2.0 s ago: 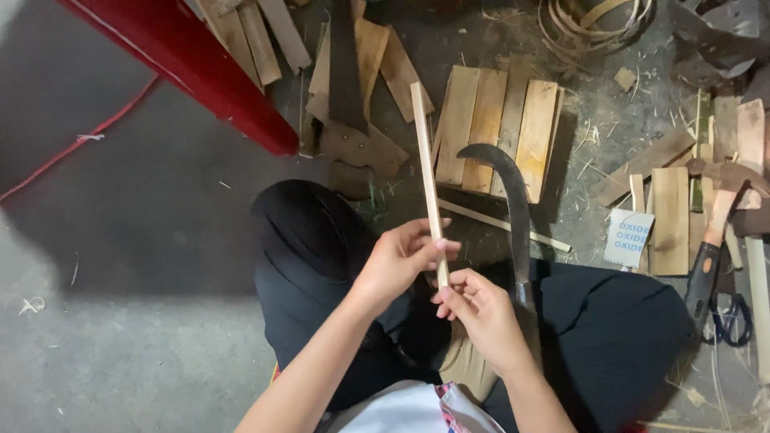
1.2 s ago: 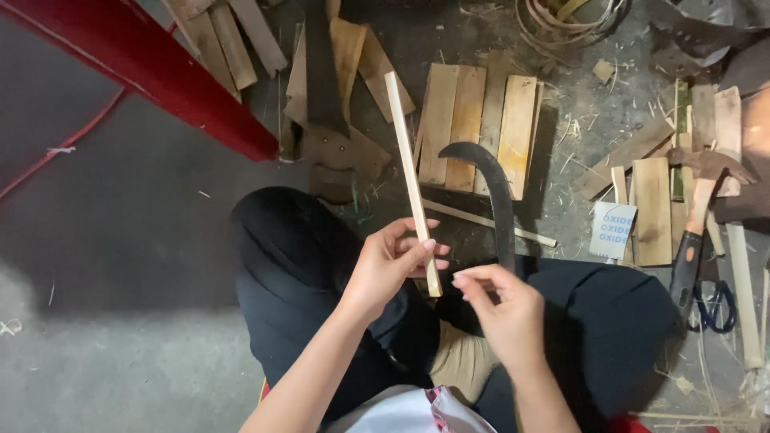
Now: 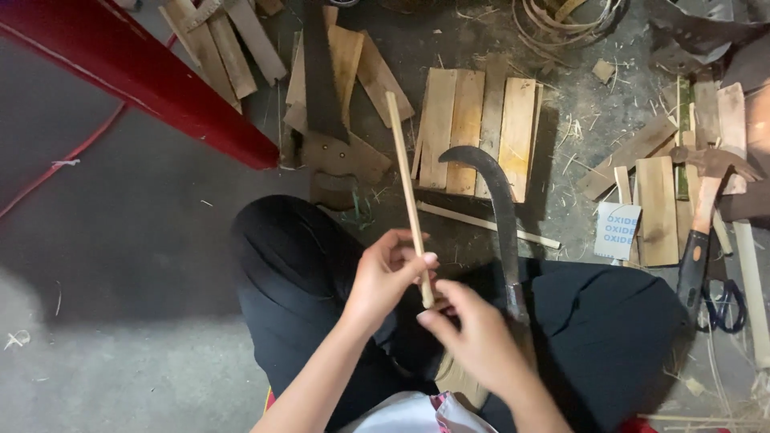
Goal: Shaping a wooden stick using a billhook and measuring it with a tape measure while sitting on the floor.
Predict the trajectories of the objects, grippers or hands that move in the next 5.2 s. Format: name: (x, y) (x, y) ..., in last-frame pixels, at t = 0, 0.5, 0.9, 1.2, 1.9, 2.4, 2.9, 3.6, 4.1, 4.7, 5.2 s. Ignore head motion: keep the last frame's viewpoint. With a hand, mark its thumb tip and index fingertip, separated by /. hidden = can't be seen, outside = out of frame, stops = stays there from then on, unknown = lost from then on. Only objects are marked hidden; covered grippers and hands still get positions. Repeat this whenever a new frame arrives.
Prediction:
green-backed bamboo strip: (409, 200) (438, 207) (492, 190) (457, 196) (386, 303) (386, 306) (388, 283) (347, 285) (337, 292) (366, 309) (370, 316)
billhook with wooden handle: (511, 277) (511, 277) (511, 277) (511, 277) (511, 277) (541, 295) (474, 271) (475, 251) (477, 297) (480, 340) (499, 315)
left hand: (433, 257)/(427, 241) (452, 286)/(437, 268) (286, 223)/(243, 184) (325, 260)/(299, 214) (387, 316)/(373, 324) (393, 309)/(402, 308) (397, 274)/(414, 283) (366, 274)/(362, 288) (355, 273)/(356, 290) (374, 288)/(381, 328) (374, 299)/(368, 338)
right hand: (423, 317)/(427, 285) (432, 312)/(418, 286) (464, 291)/(450, 262) (458, 294)/(446, 259) (528, 239)/(522, 231) (535, 279)/(501, 249) (482, 279)/(429, 274) (462, 271)/(485, 260) (457, 317)/(490, 296) (462, 347)/(487, 328) (490, 326)/(523, 307)

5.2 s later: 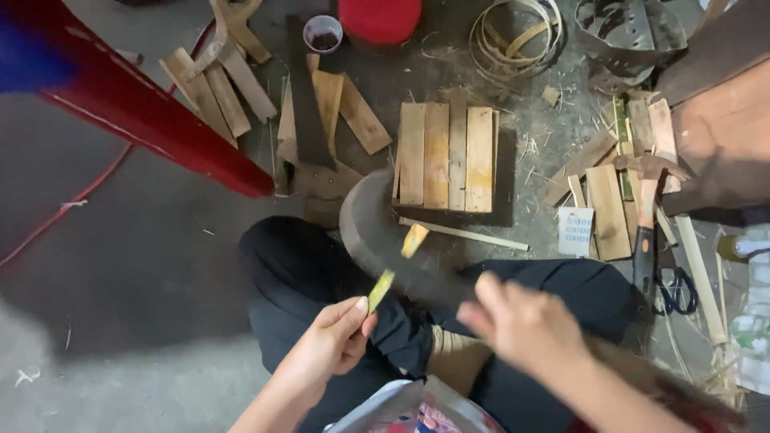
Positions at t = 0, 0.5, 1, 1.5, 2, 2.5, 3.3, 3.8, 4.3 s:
green-backed bamboo strip: (363, 313) (349, 310) (345, 294) (347, 308) (342, 305) (327, 316) outside (251, 426) (272, 413)
billhook with wooden handle: (463, 297) (456, 283) (455, 263) (453, 307) (500, 227) (554, 210) (639, 218) hidden hidden
left hand: (366, 298)/(363, 332) (352, 297)/(351, 334) (356, 274)/(356, 303) (358, 292)/(356, 320) (350, 306)/(345, 333) (332, 308)/(331, 330) (307, 429)/(309, 430) (262, 422)/(261, 400) (274, 418)/(283, 396)
right hand: (463, 313)/(490, 296) (459, 292)/(489, 283) (452, 277)/(481, 267) (444, 321)/(476, 308) (486, 266)/(518, 271) (552, 207)/(559, 222) (636, 221)/(648, 238) (679, 296)/(664, 294) (349, 269)/(336, 264)

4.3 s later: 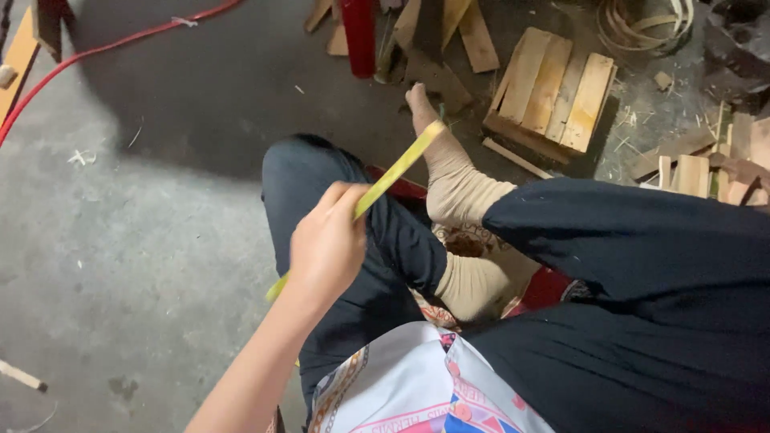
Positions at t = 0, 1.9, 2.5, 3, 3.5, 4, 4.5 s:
green-backed bamboo strip: (356, 210) (444, 273) (453, 201) (502, 177) (465, 191) (445, 164) (433, 111)
billhook with wooden handle: hidden hidden (550, 188) (532, 196) (517, 221) (542, 226) (539, 193)
left hand: (357, 216)/(372, 199) (457, 271)/(452, 280) (453, 207)/(458, 199) (515, 162)/(522, 184) (481, 176)/(476, 186) (461, 148)/(464, 161) (457, 83)/(443, 113)
right hand: (459, 124)/(441, 124) (734, 291)/(700, 280) (539, 188)/(554, 192) (519, 185)/(531, 190) (507, 229)/(509, 217) (535, 247)/(520, 226) (524, 198)/(497, 178)

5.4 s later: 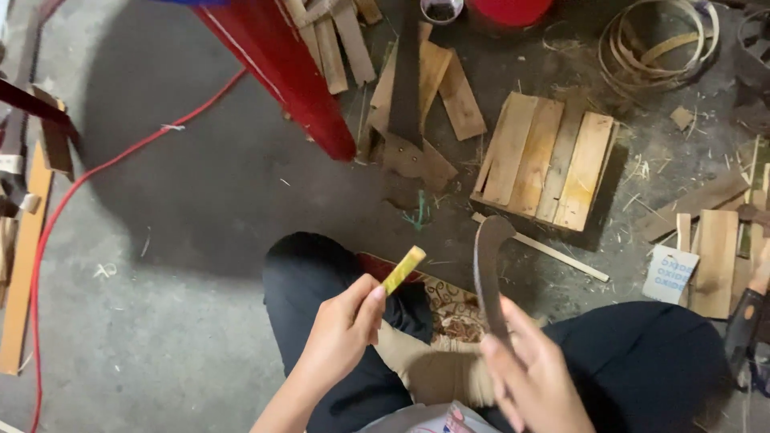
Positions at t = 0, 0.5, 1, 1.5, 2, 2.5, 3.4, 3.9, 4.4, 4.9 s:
green-backed bamboo strip: (355, 319) (355, 369) (322, 393) (289, 379) (336, 383) (329, 395) (383, 330) (374, 341) (357, 370) (337, 424)
billhook with wooden handle: (500, 340) (459, 405) (432, 412) (535, 359) (453, 415) (454, 424) (475, 326) (500, 328) (453, 399) (436, 432)
left hand: (382, 289)/(377, 317) (404, 346)/(407, 355) (383, 359)/(380, 376) (352, 347)/(337, 365) (399, 352)/(399, 354) (392, 356)/(385, 347) (431, 308)/(427, 303) (419, 311)/(411, 307) (408, 347)/(407, 356) (386, 394)/(389, 394)
right hand: (480, 341)/(481, 290) (422, 401)/(475, 299) (400, 415)/(448, 314) (509, 353)/(543, 295) (416, 410)/(467, 310) (423, 415)/(477, 316) (445, 300)/(477, 269) (476, 299)/(480, 278) (418, 393)/(478, 301) (405, 425)/(449, 335)

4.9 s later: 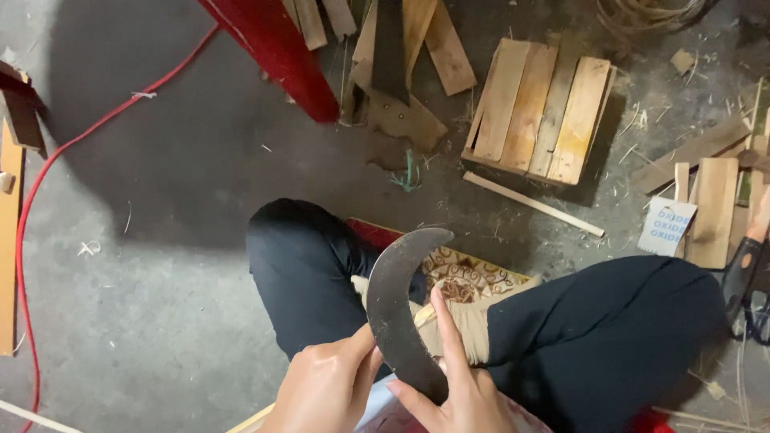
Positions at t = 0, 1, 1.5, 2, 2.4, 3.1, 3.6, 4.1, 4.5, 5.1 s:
green-backed bamboo strip: (325, 379) outside (337, 366) (335, 351) (336, 349) (331, 344) (350, 325) (346, 323) (359, 315) (397, 264)
billhook with wooden handle: (425, 381) (401, 412) (436, 374) (434, 363) (442, 352) (438, 360) (465, 341) (432, 350) (425, 356) (471, 295)
left hand: (374, 348)/(378, 348) (343, 397)/(325, 419) (370, 352)/(362, 358) (379, 332)/(350, 356) (374, 330)/(351, 353) (364, 325)/(344, 347) (355, 329)/(343, 341) (343, 329)/(335, 344) (356, 319)/(340, 339) (390, 272)/(394, 268)
right hand: (393, 376)/(438, 288) (365, 423)/(390, 334) (404, 369)/(445, 282) (403, 363)/(444, 305) (410, 357)/(434, 329) (412, 357)/(439, 329) (431, 338)/(449, 318) (421, 347)/(446, 318) (401, 364)/(419, 336) (456, 272)/(445, 279)

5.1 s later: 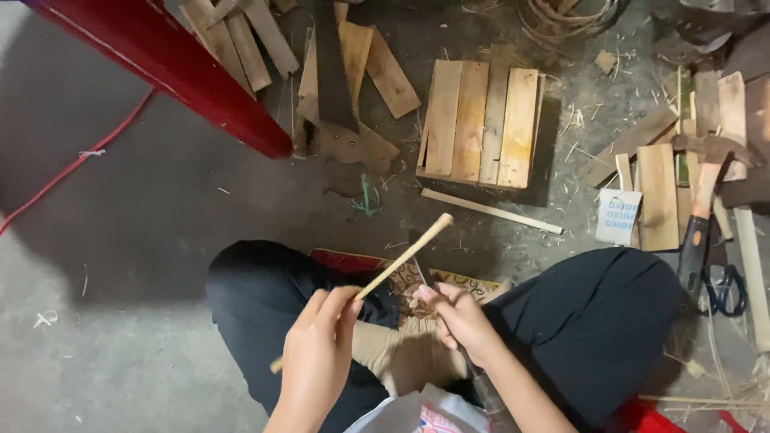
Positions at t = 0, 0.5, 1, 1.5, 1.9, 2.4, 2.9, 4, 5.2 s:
green-backed bamboo strip: (362, 293) (483, 127) (501, 129) stops
billhook with wooden handle: (445, 313) (484, 340) (472, 333) (482, 337) (478, 325) (451, 292) (460, 323) (458, 313) (432, 355)
pale bamboo strip: (492, 210) (492, 210) (492, 210) (487, 219) (460, 197) (320, 266) (360, 279) (360, 289) (396, 297)
left hand: (355, 303)/(359, 298) (474, 138)/(471, 137) (503, 160)/(500, 164) (505, 226)/(513, 217) (474, 201)/(480, 195) (304, 272)/(304, 268) (338, 288)/(339, 283) (371, 292)/(375, 282) (385, 311)/(402, 323)
right hand: (426, 291)/(417, 300) (462, 282)/(434, 285) (453, 283)/(436, 291) (456, 281)/(443, 284) (460, 280)/(440, 298) (433, 288)/(447, 284) (444, 271)/(455, 231) (439, 314)/(453, 291) (425, 363)/(426, 319)

